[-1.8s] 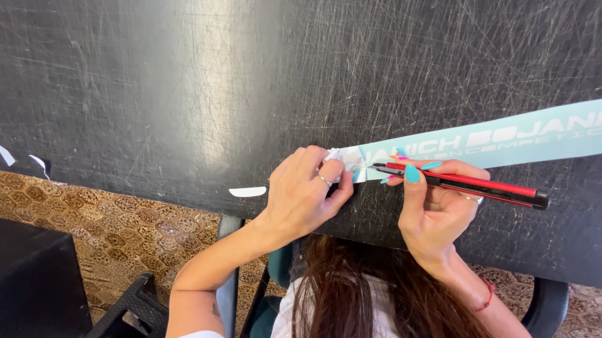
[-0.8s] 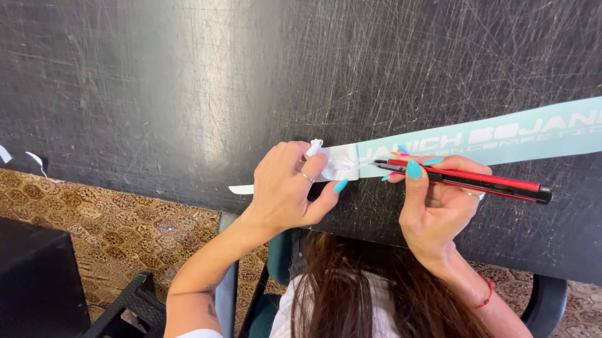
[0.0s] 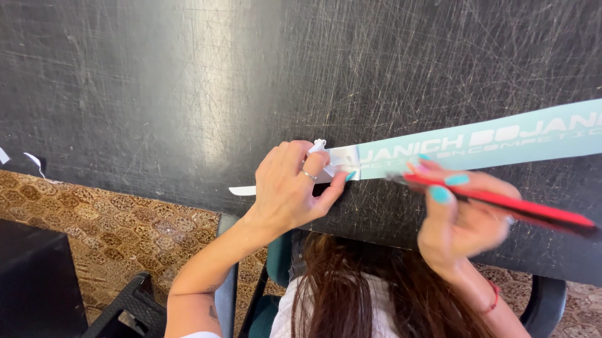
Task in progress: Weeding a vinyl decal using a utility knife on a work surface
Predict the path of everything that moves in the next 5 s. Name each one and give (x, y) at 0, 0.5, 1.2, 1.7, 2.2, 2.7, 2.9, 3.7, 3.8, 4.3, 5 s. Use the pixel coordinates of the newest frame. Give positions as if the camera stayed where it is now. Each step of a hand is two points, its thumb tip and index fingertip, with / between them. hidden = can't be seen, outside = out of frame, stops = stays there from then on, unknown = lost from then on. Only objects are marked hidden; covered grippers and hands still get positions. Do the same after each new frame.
red and black utility knife: (497, 202) (384, 215) (404, 256) (445, 213) (440, 211) (438, 211) (439, 211) (437, 211) (437, 211) (436, 210) (384, 216)
light blue decal strip with white lettering: (478, 143) (467, 146) (465, 148) (465, 149) (468, 149) (469, 149) (469, 149) (468, 149) (467, 149) (469, 151) (455, 151)
left hand: (343, 168)/(323, 161) (341, 169)/(320, 161) (328, 169)/(316, 161) (335, 171)/(318, 159) (337, 169)/(320, 159) (336, 170)/(321, 159) (336, 170)/(321, 159) (328, 171)/(317, 158) (325, 173)/(316, 158) (324, 174)/(317, 157) (319, 173)/(312, 157)
right hand: (441, 189)/(455, 186) (351, 201)/(364, 163) (399, 223)/(397, 184) (390, 186)/(397, 188) (389, 182)/(394, 184) (388, 182)/(395, 185) (389, 183)/(395, 184) (388, 183)/(394, 184) (388, 182)/(394, 184) (389, 182)/(396, 184) (349, 201)/(354, 166)

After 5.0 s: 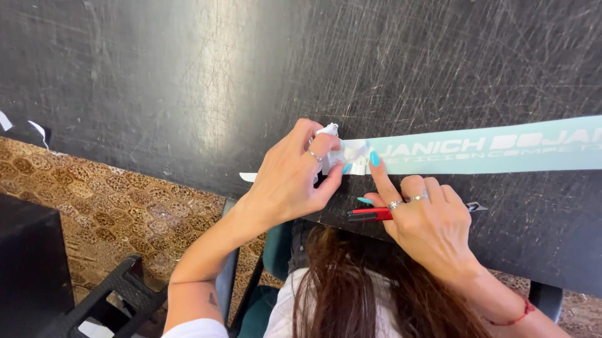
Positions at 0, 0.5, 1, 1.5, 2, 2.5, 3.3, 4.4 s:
light blue decal strip with white lettering: (482, 150) (476, 152) (475, 152) (477, 151) (474, 148) (472, 145) (471, 147) (467, 149)
crumpled white vinyl: (334, 144) (319, 138) (316, 143) (315, 140) (315, 140) (315, 138) (314, 139) (306, 140)
left hand: (338, 164)/(333, 147) (324, 161)/(320, 143) (318, 163)/(315, 148) (316, 162)/(315, 146) (317, 160)/(315, 144) (317, 160)/(315, 143) (318, 161)/(315, 145) (308, 161)/(307, 144)
right hand: (365, 195)/(374, 160) (362, 197)/(372, 160) (361, 197)/(372, 161) (363, 194)/(372, 159) (368, 197)/(373, 168) (366, 198)/(366, 171) (369, 198)/(370, 171) (349, 196)/(358, 157)

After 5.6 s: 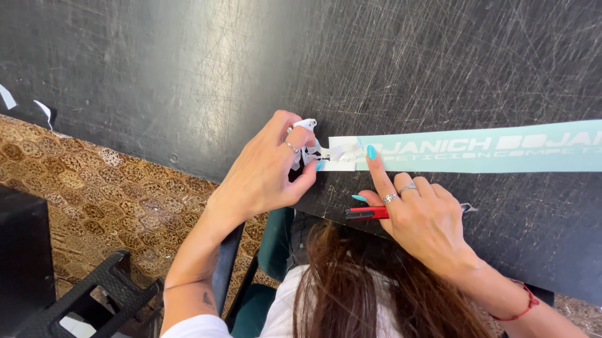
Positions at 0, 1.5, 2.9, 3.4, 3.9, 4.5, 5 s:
red and black utility knife: (397, 212) (447, 110) (454, 130) (450, 132) stops
light blue decal strip with white lettering: (476, 150) (461, 144) (459, 145) (458, 142) (463, 140) (470, 141) (468, 142)
right hand: (359, 191)/(372, 154) (404, 118)/(417, 115) (404, 126)/(391, 146) (401, 129)/(390, 146) (402, 132)/(391, 149) (400, 134)/(390, 156) (401, 135)/(389, 157)

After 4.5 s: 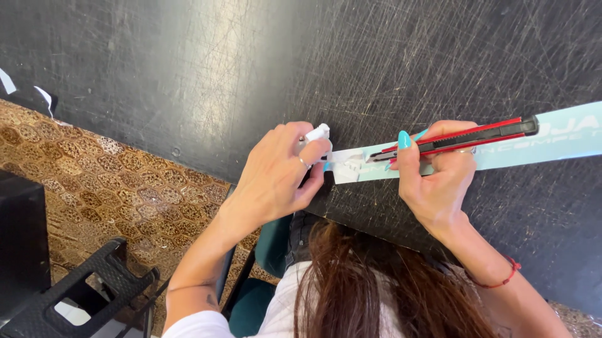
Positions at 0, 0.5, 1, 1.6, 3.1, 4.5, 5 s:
red and black utility knife: (455, 141) (454, 143) (455, 143) (449, 144) (447, 167) (445, 165) (454, 158)
light blue decal strip with white lettering: (477, 149) (474, 150) (472, 152) (471, 154) (445, 149) stops
crumpled white vinyl: (321, 142) (322, 145) (319, 148) (313, 156) (309, 150) stops
left hand: (317, 163)/(323, 147) (318, 168)/(322, 151) (317, 170)/(321, 153) (311, 177)/(312, 161) (308, 175)/(307, 158) stops
right hand: (405, 138)/(394, 160) (407, 140)/(393, 160) (406, 143)/(406, 169) (399, 147)/(393, 169) (393, 179)/(401, 170) (388, 172)/(399, 165) (393, 170)/(406, 161)

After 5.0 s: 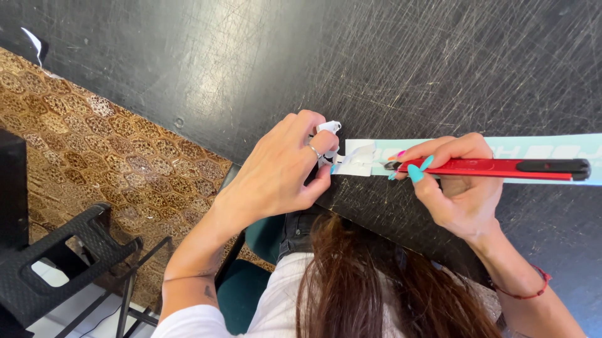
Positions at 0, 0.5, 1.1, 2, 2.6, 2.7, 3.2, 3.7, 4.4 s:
red and black utility knife: (487, 168) (479, 170) (475, 170) (477, 172) (476, 171) (475, 171) (478, 171) (522, 160) (472, 305)
right hand: (416, 172)/(434, 164) (413, 175)/(431, 167) (410, 174)/(427, 167) (410, 171)/(431, 164) (412, 175)/(430, 167) (412, 174)/(429, 166) (412, 174)/(430, 167) (478, 167)/(476, 171) (449, 262)/(444, 209)

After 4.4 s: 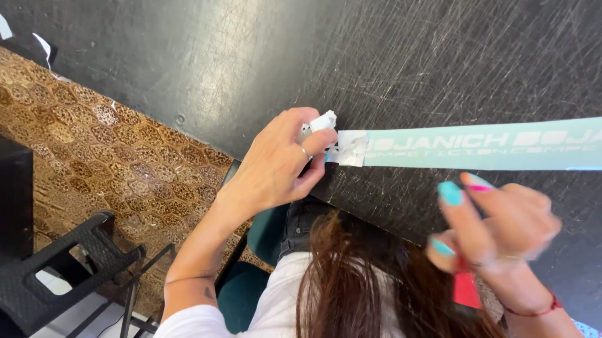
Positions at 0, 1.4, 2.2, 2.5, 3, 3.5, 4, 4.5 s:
red and black utility knife: (466, 280) (453, 141) stops
crumpled white vinyl: (325, 129) (320, 138) (319, 136) (322, 137) (325, 138) stops
left hand: (319, 154)/(331, 138) (313, 163)/(341, 142) (313, 164)/(343, 142) (314, 159)/(346, 145) (321, 158)/(349, 150) stops
right hand: (442, 239)/(436, 190) (441, 133)/(442, 137) (437, 134)/(442, 137) (442, 131)/(445, 135) (442, 132)/(442, 136) (436, 133)/(440, 137) stops

